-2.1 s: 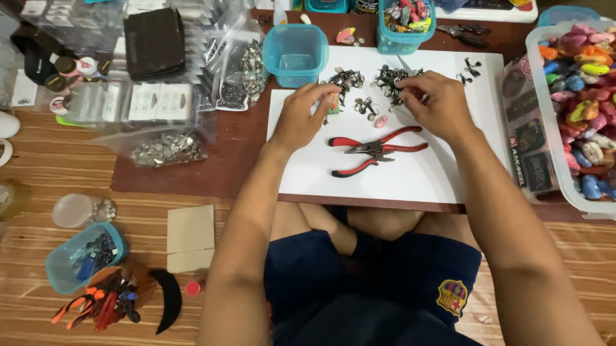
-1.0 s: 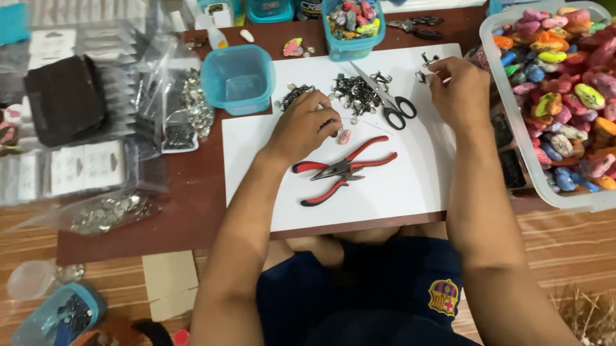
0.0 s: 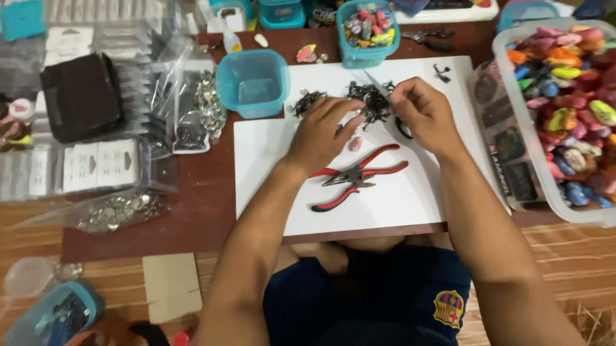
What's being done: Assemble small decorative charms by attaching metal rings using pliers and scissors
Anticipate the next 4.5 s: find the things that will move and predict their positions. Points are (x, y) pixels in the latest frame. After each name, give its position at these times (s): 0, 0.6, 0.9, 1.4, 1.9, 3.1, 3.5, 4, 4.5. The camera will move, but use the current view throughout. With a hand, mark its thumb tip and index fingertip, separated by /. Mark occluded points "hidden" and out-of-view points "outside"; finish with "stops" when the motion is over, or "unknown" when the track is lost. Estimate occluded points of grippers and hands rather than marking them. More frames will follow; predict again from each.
black-handled scissors: (387, 95) (387, 95) (387, 95) (387, 95) (396, 105) (380, 121) (377, 127) stops
small pink charm body: (355, 143) (355, 143) (358, 136) (362, 123) (357, 113) (332, 82) (329, 84) (332, 87) (332, 90)
dark hook with silver blade: (390, 97) (359, 129) (348, 133) hidden hidden hidden hidden hidden hidden
left hand: (360, 119)/(363, 107) (351, 121)/(344, 118) (340, 114)/(346, 101) (365, 130)/(362, 116) (358, 123)/(359, 107) (328, 88)/(330, 65) (327, 91)/(331, 70) (330, 96)/(336, 76) (329, 100)/(335, 80)
right hand: (395, 100)/(392, 99) (372, 140)/(368, 129) (364, 137)/(362, 132) (370, 121)/(369, 111) (406, 129)/(419, 120) (393, 145)/(398, 154) (392, 151)/(398, 158) (392, 153)/(397, 159) (392, 157)/(398, 159)

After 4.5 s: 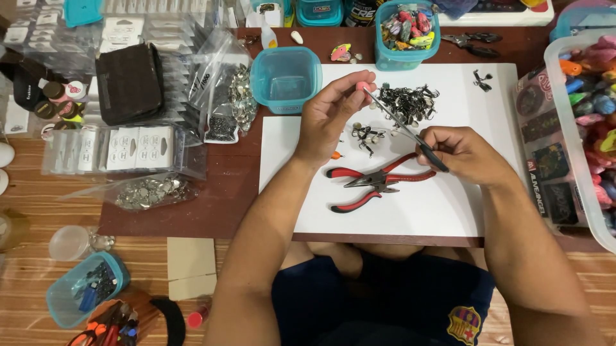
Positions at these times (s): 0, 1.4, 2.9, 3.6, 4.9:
black-handled scissors: (406, 130) (410, 129) (402, 122) (401, 124) (410, 117)
small pink charm body: (363, 86) (361, 86) (375, 111) (372, 118) (377, 108)
left hand: (359, 97)/(367, 77) (360, 94)/(366, 75) (370, 119)/(365, 100) (370, 120)/(353, 106) (373, 110)/(363, 99)
right hand: (421, 160)/(428, 162) (429, 156)/(437, 161) (422, 152)/(439, 136) (418, 153)/(436, 139) (421, 152)/(439, 145)

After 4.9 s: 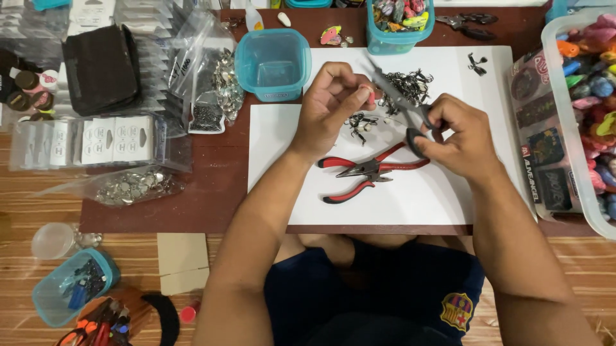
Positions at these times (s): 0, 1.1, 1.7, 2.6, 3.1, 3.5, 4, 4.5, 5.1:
black-handled scissors: (402, 103) (443, 85) (442, 91) (453, 91) stops
small pink charm body: (368, 94) (375, 90) (365, 95) hidden hidden hidden hidden (359, 108) (357, 108)
dark hook with metal ring and blade: hidden hidden hidden hidden (366, 128) (366, 128) (373, 120) (385, 108) (383, 108)
left hand: (363, 97)/(352, 85) (374, 101)/(373, 89) (371, 101)/(372, 85) (356, 111)/(357, 108) (353, 105)/(348, 106) (359, 105)/(357, 103) (369, 124)/(369, 121) (381, 117)/(380, 113) (379, 109)/(390, 100)
right hand: (414, 140)/(433, 133) (446, 113)/(468, 114) (444, 120)/(470, 118) (398, 115)/(397, 107) (391, 122)/(394, 115) (392, 120)/(396, 115) (394, 119)/(395, 109) (394, 106)/(395, 102) (383, 117)/(393, 110)

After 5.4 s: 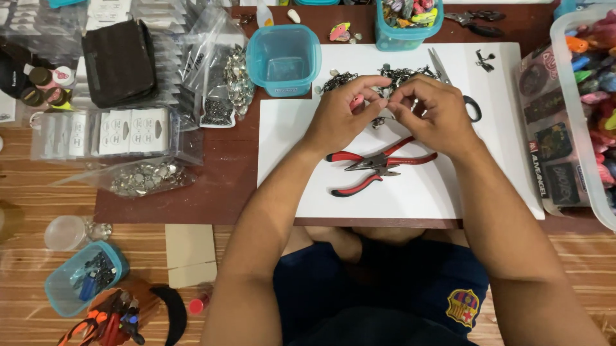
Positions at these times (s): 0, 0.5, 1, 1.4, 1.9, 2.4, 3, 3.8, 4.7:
red-handled needle-nose pliers: (378, 161) (378, 161) (378, 161) (381, 160) (427, 89) (421, 98) (417, 109) (409, 112) (416, 113)
small pink charm body: (357, 101) hidden hidden hidden (361, 132) stops
dark hook with metal ring and blade: (386, 100) (398, 120) (393, 133) (391, 110) (376, 88) (373, 90) (383, 96) (391, 101) (387, 100)
left hand: (382, 105)/(389, 86) (389, 124)/(393, 123) (383, 132)/(385, 132) (384, 114)/(383, 113) (373, 90)/(358, 91) (371, 97)/(384, 67) (380, 107)/(393, 87) stops
right hand: (389, 105)/(394, 104) (412, 121)/(410, 121) (431, 178)/(421, 147) (420, 168)/(407, 137) (423, 113)/(425, 112) (427, 115)/(422, 98) (423, 127)/(416, 112) (399, 127)/(408, 112) (412, 129)/(407, 115)

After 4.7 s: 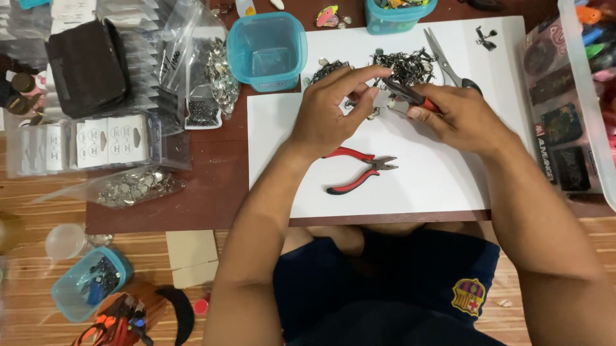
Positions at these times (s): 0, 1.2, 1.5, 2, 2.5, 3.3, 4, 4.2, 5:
red-handled needle-nose pliers: (412, 96) (409, 103) (416, 92) (423, 89) (424, 92) (416, 101) (417, 100) (417, 100) (421, 97)
dark hook with metal ring and blade: (379, 84) (372, 87) (367, 80) (390, 98) (381, 92) (375, 100) stops
left hand: (375, 91)/(388, 71) (368, 99)/(384, 81) (362, 91)/(363, 65) (384, 95)/(387, 86) (370, 86)/(371, 83) (373, 90)/(373, 85) (376, 93)/(370, 90) (377, 94)/(369, 94) (374, 86)/(369, 91)
right hand: (410, 113)/(405, 97) (415, 118)/(416, 110) (430, 104)/(424, 83) (395, 106)/(400, 100) (431, 100)/(427, 81) (431, 100)/(424, 87) (437, 97)/(443, 87) (438, 93)/(444, 88) (441, 89)/(443, 85)

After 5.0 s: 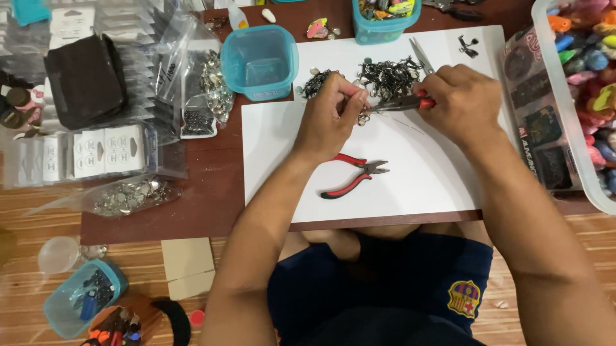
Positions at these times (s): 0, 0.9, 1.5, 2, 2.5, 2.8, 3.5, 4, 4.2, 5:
red-handled needle-nose pliers: (408, 103) (422, 61) (404, 104) (403, 107) (403, 110) (402, 114) (404, 125) (393, 149) (393, 147) (388, 149)
dark hook with metal ring and blade: (366, 111) (377, 113) (367, 94) (364, 97) (367, 100) (365, 104) (343, 84) (344, 82) (343, 81) (348, 83)
left hand: (362, 94)/(358, 99) (369, 103)/(367, 102) (364, 106)/(369, 82) (362, 106)/(375, 87) (364, 109)/(378, 93) (364, 112)/(377, 98) (343, 96)/(342, 69) (341, 85)/(345, 76) (341, 82)/(346, 69) (346, 84)/(344, 68)
right hand: (427, 95)/(428, 91) (393, 89)/(394, 92) (405, 121)/(400, 100) (406, 124)/(399, 104) (400, 127)/(397, 115) (401, 129)/(403, 120) (421, 135)/(407, 115) (411, 162)/(408, 142) (409, 165)/(408, 142) (381, 124)/(382, 116)

